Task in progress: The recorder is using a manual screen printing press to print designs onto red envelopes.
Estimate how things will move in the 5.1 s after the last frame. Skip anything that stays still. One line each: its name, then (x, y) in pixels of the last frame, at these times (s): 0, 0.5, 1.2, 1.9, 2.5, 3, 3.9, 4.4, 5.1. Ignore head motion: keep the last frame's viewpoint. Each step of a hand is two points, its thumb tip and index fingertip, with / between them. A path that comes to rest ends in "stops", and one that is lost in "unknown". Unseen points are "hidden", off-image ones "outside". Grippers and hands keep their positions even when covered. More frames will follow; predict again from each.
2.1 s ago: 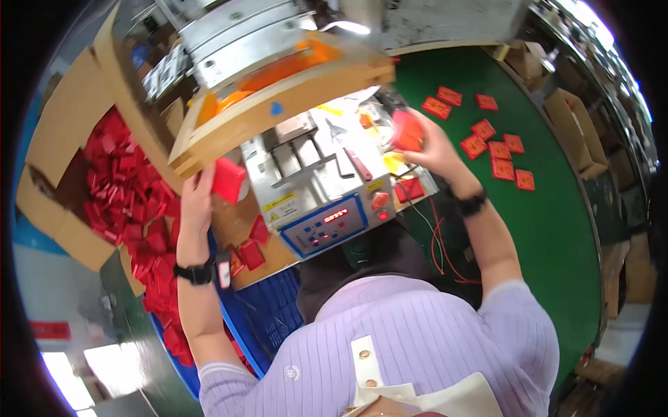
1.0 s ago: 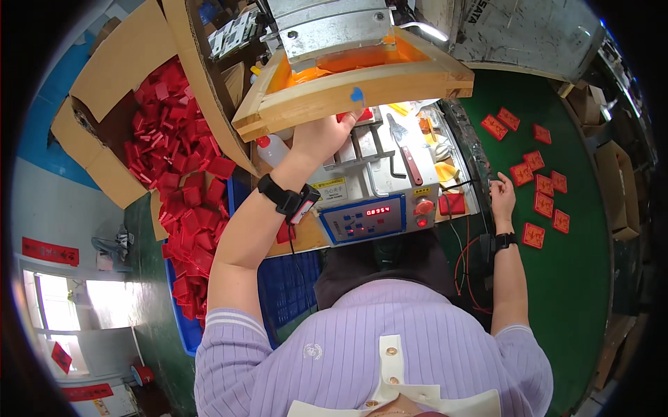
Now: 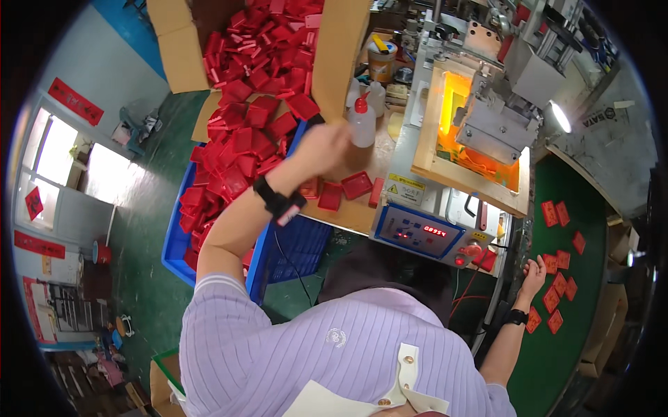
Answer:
red plastic envelope case: hidden hidden (484, 140) (529, 238) (539, 292) (539, 280) stops
red plastic envelope case: hidden (289, 102) (425, 136) (480, 151) hidden hidden (499, 149) (551, 238) (529, 346)
red plastic envelope case: hidden hidden hidden hidden hidden (290, 108) (452, 140) (476, 144) hidden
left hand: (348, 136)/(343, 137) (296, 116)/(301, 106) (418, 109)/(428, 104) (479, 160)/(486, 144) (360, 169)/(360, 167) (296, 123)/(297, 119) (448, 104)/(452, 95) (478, 147)/(477, 132) (300, 126)/(297, 124)
right hand: (534, 261)/(537, 255) (543, 217)/(546, 205) (478, 158)/(483, 120) (509, 253)/(530, 229) (534, 293)/(550, 295) (549, 262)/(563, 255) (495, 162)/(505, 130) (538, 250)/(559, 229) (551, 313)/(565, 320)

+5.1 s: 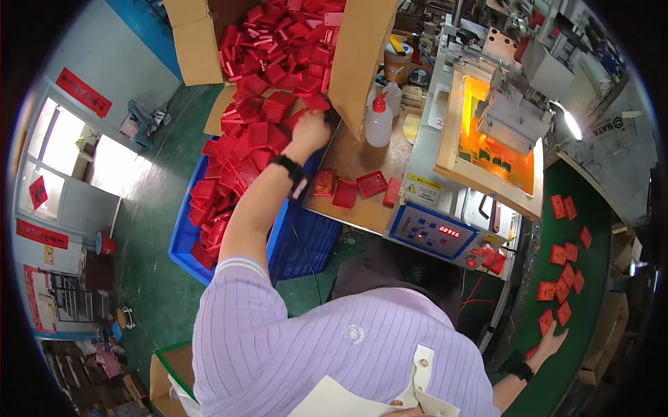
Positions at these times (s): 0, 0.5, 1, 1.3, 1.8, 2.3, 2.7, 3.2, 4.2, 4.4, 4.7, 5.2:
red plastic envelope case: hidden hidden (491, 150) (523, 162) (570, 213) (565, 323) (554, 365) (557, 362) (569, 349) stops
red plastic envelope case: hidden (304, 107) (410, 130) (498, 151) hidden hidden hidden hidden (570, 209) (568, 234) (562, 266) (540, 319)
red plastic envelope case: hidden hidden hidden hidden hidden hidden hidden hidden (479, 148) (473, 141) (485, 143) (483, 133)
left hand: (323, 122)/(319, 120) (300, 119)/(299, 112) (390, 108)/(398, 101) (477, 115)/(478, 109) (497, 173)/(501, 154) (364, 153)/(359, 156) (323, 111)/(330, 105) (309, 117)/(314, 99) (494, 139)/(493, 122) (495, 132)/(493, 116) (500, 169)/(505, 134) (495, 158)/(499, 125)
right hand: (555, 322)/(568, 329) (562, 240)/(576, 225) (498, 165)/(505, 135) (515, 172)/(524, 143) (558, 228)/(578, 206) (560, 344)/(566, 345) (564, 357)/(566, 359) (584, 268)/(596, 262) (540, 221)/(559, 188) (540, 243)/(563, 212) (530, 271)/(555, 246) (523, 321)/(543, 315)

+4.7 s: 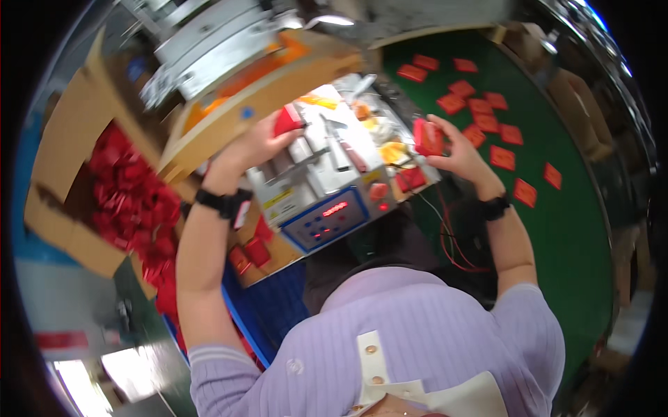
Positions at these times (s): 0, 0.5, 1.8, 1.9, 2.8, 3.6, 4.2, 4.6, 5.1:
red plastic envelope case: (428, 138) (485, 181) (534, 226) stops
red plastic envelope case: (287, 121) (282, 114) (290, 123) (289, 123) hidden (291, 122) (288, 109) (496, 140) (520, 147)
red plastic envelope case: hidden hidden hidden hidden hidden (229, 230) (248, 234) (252, 227) (255, 204)
left hand: (299, 134)/(283, 102) (291, 128)/(278, 98) (300, 130)/(285, 105) (300, 131)/(284, 106) (179, 217)/(170, 209) (236, 251)/(233, 242) (253, 256)/(253, 243) (259, 229)/(250, 221) (270, 231)/(257, 221)
right hand: (427, 162)/(428, 116) (479, 193)/(493, 167) (446, 147)/(453, 131) (444, 146)/(449, 131) (448, 141)/(446, 135) (367, 111)/(361, 94) (304, 136)/(288, 89) (490, 148)/(511, 133) (425, 139)/(426, 133)

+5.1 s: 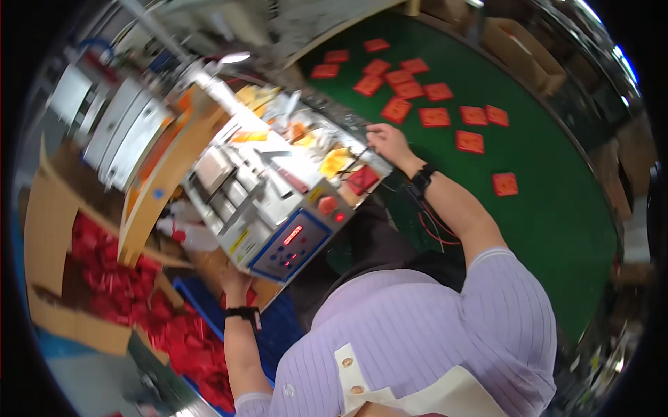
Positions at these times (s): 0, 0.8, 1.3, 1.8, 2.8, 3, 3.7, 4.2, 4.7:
red plastic envelope case: (227, 246) (214, 188) (229, 168) hidden hidden hidden hidden (315, 121) (432, 157)
red plastic envelope case: hidden hidden (218, 281) (218, 281) (232, 269) (216, 271) (217, 189) (239, 165) hidden
left hand: (251, 266)/(237, 260) (187, 175)/(186, 166) (224, 151)/(215, 141) (250, 268)/(259, 271) (235, 273)/(226, 270) (218, 276)/(209, 276) (181, 183)/(183, 177) (227, 160)/(223, 148) (189, 290)/(211, 298)
right hand: (371, 137)/(371, 131) (379, 140)/(376, 135) (380, 141)/(377, 136) (381, 142)/(378, 137) (337, 124)/(332, 119) (277, 136)/(272, 122) (241, 149)/(230, 133) (332, 146)/(321, 97) (429, 165)/(438, 143)

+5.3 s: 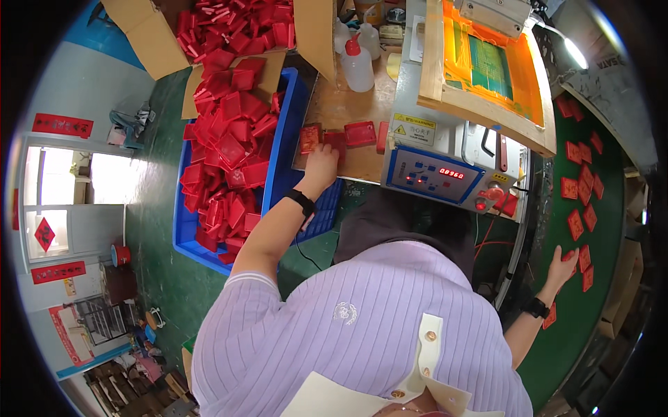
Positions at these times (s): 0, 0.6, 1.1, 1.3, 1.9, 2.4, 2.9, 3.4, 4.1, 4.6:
red plastic envelope case: hidden (486, 67) (525, 92) (541, 104) (564, 212) (543, 290) (560, 292) stops
red plastic envelope case: (334, 144) (351, 124) (448, 70) (478, 75) (486, 75) (486, 75) (486, 75) (486, 75) (562, 172) (553, 270)
red plastic envelope case: (360, 133) (360, 133) (360, 133) (360, 133) (360, 133) (360, 133) (362, 127) (349, 118) (399, 84) (459, 77)
left hand: (333, 160)/(333, 154) (329, 107)/(337, 105) (436, 35)/(437, 32) (468, 37)/(464, 27) (481, 171)/(489, 165) (334, 105)/(335, 102) (357, 141)/(356, 135) (342, 127)/(340, 103) (372, 60)/(383, 47) (441, 41)/(445, 31)
right hand: (561, 247)/(578, 250) (533, 126)/(541, 96) (506, 87)/(507, 55) (535, 114)/(542, 83) (548, 224)/(571, 203) (535, 289)/(553, 294) (563, 271)/(580, 274) (549, 142)/(557, 118) (536, 181)/(565, 152) (544, 267)/(562, 269)

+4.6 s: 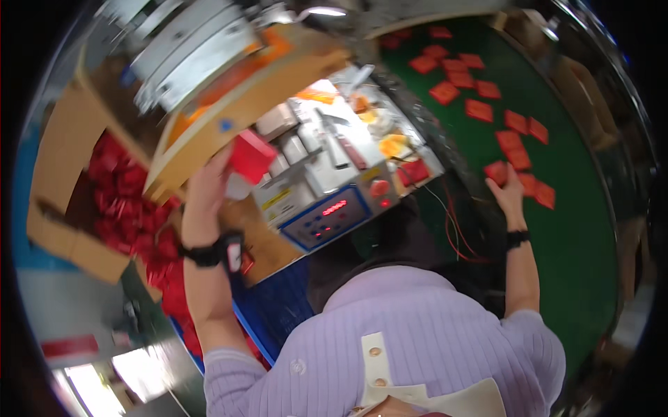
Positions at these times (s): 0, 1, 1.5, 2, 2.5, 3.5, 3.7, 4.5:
red plastic envelope case: (252, 156) hidden hidden hidden (272, 122) (392, 155) (356, 191) (337, 228)
red plastic envelope case: hidden hidden hidden (157, 269) (229, 181) hidden hidden hidden
left hand: (222, 146)/(222, 130) (299, 271)/(301, 271) (188, 256)/(178, 255) (164, 265)/(167, 271) (203, 166)/(207, 155) (308, 224)/(321, 228) (303, 217)/(318, 208) (310, 238)/(325, 227)
right hand: (489, 179)/(506, 161) (431, 138)/(433, 123) (445, 133)/(446, 120) (382, 100)/(379, 88) (287, 129)/(273, 101) (398, 186)/(394, 121) (372, 223)/(358, 153) (367, 270)/(347, 172)

